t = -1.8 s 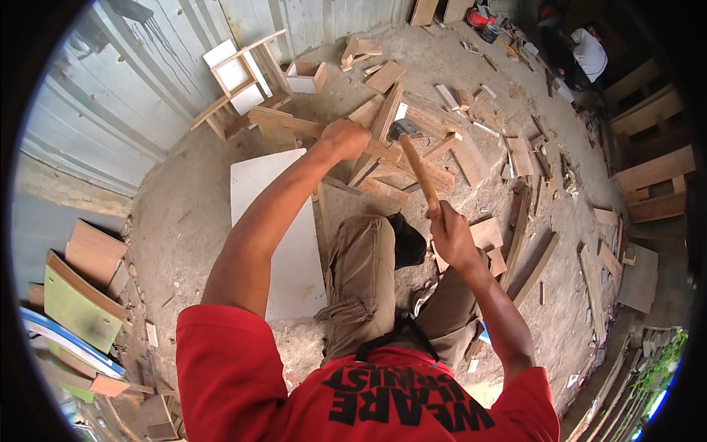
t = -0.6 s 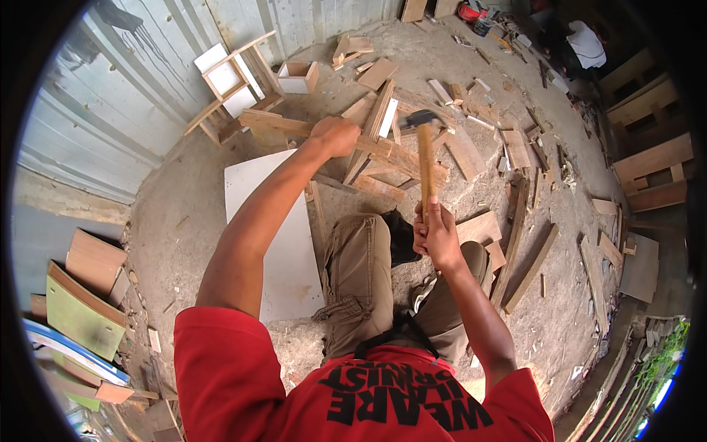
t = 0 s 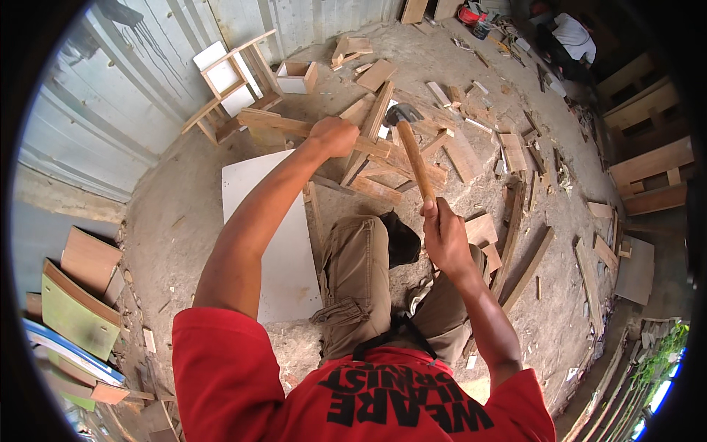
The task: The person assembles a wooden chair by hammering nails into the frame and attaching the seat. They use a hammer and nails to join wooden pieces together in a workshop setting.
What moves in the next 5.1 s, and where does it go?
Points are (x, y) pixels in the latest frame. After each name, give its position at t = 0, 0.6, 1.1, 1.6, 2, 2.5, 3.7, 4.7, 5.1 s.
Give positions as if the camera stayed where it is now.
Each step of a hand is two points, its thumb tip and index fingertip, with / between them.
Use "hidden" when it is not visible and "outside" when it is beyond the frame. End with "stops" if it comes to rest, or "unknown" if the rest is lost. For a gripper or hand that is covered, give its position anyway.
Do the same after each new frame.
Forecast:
claw hammer with wooden handle: (413, 155) (419, 168) (448, 121) (414, 147) (419, 159) (436, 139) (445, 126) (386, 159) (387, 169)
left hand: (342, 141)/(344, 142) (341, 140)/(343, 141) (343, 143)/(345, 144) (343, 141)/(344, 141) (343, 143)/(345, 144) (345, 143)/(346, 145) (344, 143)/(345, 144) (332, 149)/(333, 149) (331, 150)/(333, 151)
right hand: (428, 202)/(428, 215) (433, 204)/(437, 214) (436, 184)/(438, 193) (431, 189)/(434, 196) (435, 204)/(440, 213) (434, 193)/(437, 199) (439, 191)/(437, 200) (403, 193)/(408, 202) (403, 197)/(408, 206)

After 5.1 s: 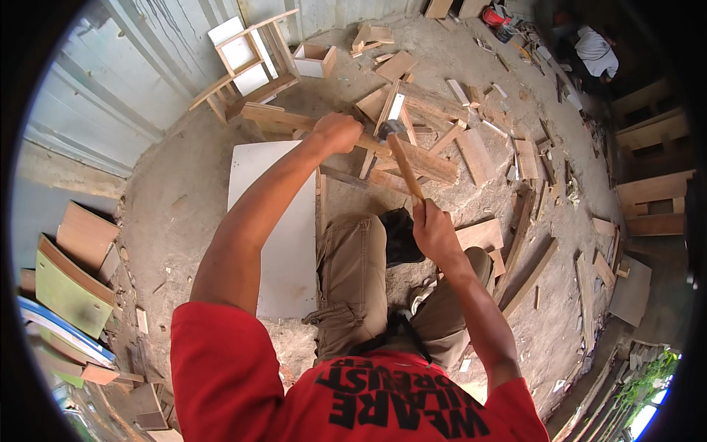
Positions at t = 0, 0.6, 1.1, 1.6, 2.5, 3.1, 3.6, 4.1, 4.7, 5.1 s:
claw hammer with wooden handle: (403, 165) (398, 163) (395, 168) (485, 213) (459, 263) stops
wooden chair with brown plywood seat: (368, 149) (367, 150) (366, 148) (371, 146) (399, 135) (439, 149) (436, 165) (434, 181) stops
left hand: (343, 139)/(344, 140) (344, 138)/(345, 139) (343, 137)/(346, 138) (342, 141)/(350, 130) (311, 190)/(314, 181) (377, 162)/(352, 148) (383, 166)/(378, 157) (372, 177)/(367, 170) (368, 176)/(358, 160) (368, 180)/(359, 155)
right hand: (419, 196)/(422, 205) (413, 198)/(418, 203) (415, 201)/(419, 210) (478, 230)/(482, 236) (437, 165)/(448, 145) (471, 204)/(477, 189) (444, 215)/(452, 204) (457, 233)/(471, 224) stops

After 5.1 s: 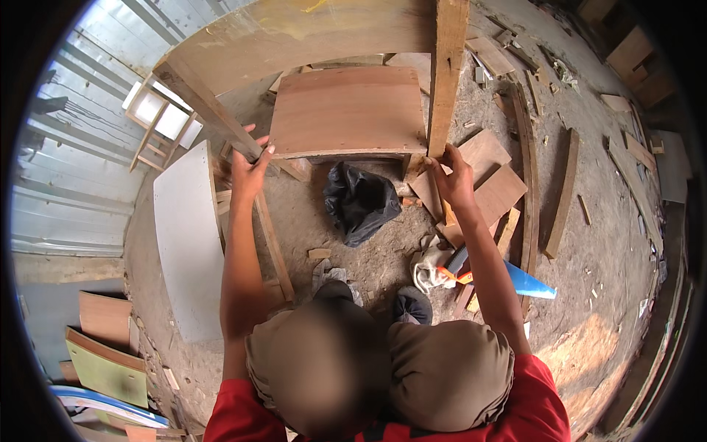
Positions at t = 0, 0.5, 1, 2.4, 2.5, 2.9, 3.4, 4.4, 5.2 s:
wooden chair with brown plywood seat: (348, 110) (342, 115) (345, 113) (345, 109) (345, 109) (345, 112) (345, 112) (346, 112) (342, 96)
left hand: (273, 147)/(255, 127) (269, 148)/(257, 138) (274, 133)/(263, 124) (254, 145)/(255, 138) (251, 146)/(253, 138) (248, 149)/(253, 145) (248, 152)/(255, 144) (240, 153)/(253, 140) (250, 116)/(262, 110)
right hand: (430, 159)/(439, 144) (432, 160)/(439, 142) (435, 163)/(441, 147) (433, 165)/(443, 150) (433, 165)/(442, 150) (433, 165)/(441, 151) (435, 163)/(442, 151) (417, 138)/(424, 131) (430, 116)/(429, 108)

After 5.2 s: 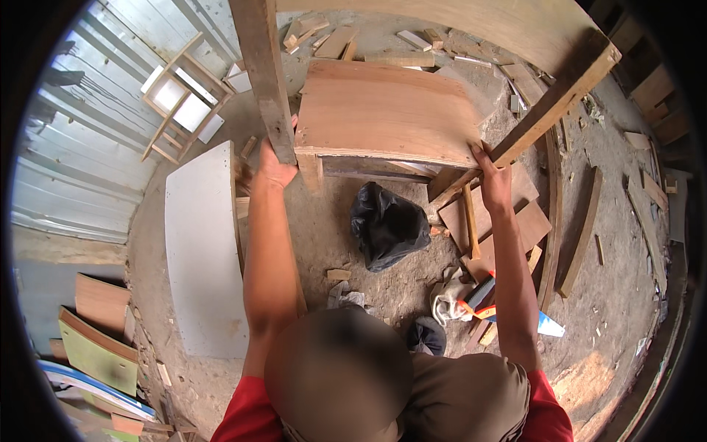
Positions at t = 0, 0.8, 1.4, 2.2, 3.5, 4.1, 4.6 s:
wooden chair with brown plywood seat: (387, 114) (333, 129) (368, 119) (354, 136) (360, 110) (369, 107) (363, 129)
black plastic bag: (389, 225) (389, 225) (400, 238) (432, 264) stops
left hand: (283, 121)/(297, 115) (355, 41)/(332, 73) (394, 44)/(346, 68) (405, 72)/(358, 97) (410, 79)/(382, 108) (427, 42)/(407, 74) (422, 53)/(406, 76)
right hand: (474, 148)/(472, 138) (393, 137)/(366, 144) (403, 233)/(410, 221) (417, 52)/(417, 77) (419, 64)/(411, 82) (424, 61)/(413, 75) (495, 116)/(479, 129)

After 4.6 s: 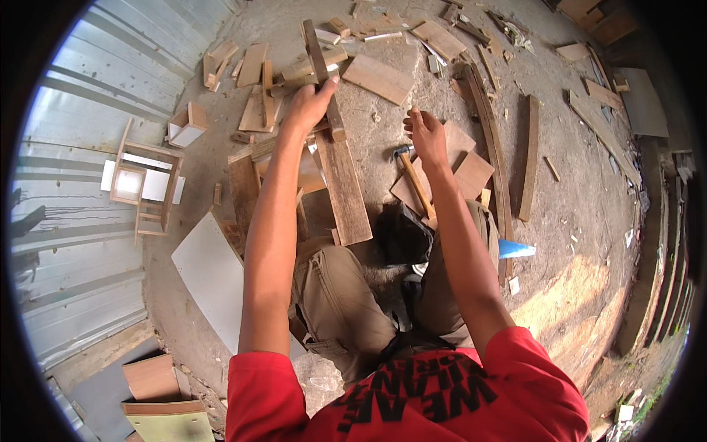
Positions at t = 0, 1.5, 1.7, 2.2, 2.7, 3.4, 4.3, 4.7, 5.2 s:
left hand: (334, 80)/(328, 99) (337, 79)/(329, 97) (340, 78)/(327, 100) (338, 79)/(330, 97) (332, 81)/(325, 97) (331, 77)/(327, 98) (336, 75)/(323, 84) stops
right hand: (412, 112)/(402, 123) (406, 245)/(406, 246) (406, 236)/(407, 235) (417, 144)/(406, 146) (409, 236)/(409, 232) (399, 255)/(400, 251) (392, 240)/(399, 221) (398, 234)/(397, 227) (401, 224)/(403, 222)

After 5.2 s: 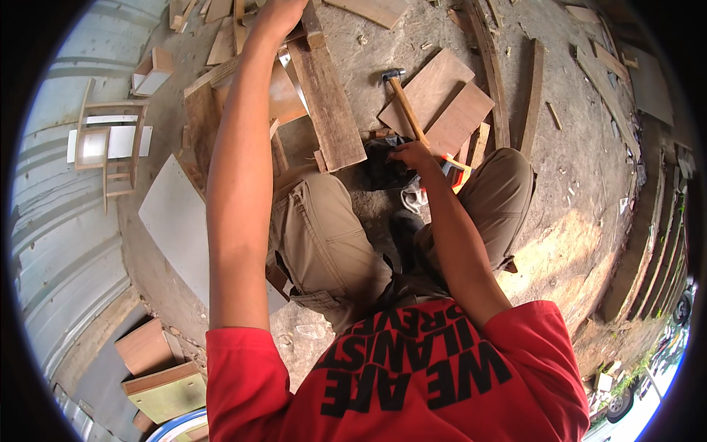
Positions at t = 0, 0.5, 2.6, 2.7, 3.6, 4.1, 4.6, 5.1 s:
left hand: outside/(295, 0) outside outside/(302, 3) outside/(299, 3) outside/(290, 7) outside/(289, 8) outside/(301, 18) outside/(310, 13)
right hand: (388, 154)/(390, 152) (393, 153)/(391, 155) (387, 166)/(385, 159) (387, 166)/(385, 159) (392, 161)/(391, 163) (391, 165)/(401, 151) (383, 79)/(389, 72) (314, 10)/(309, 0)

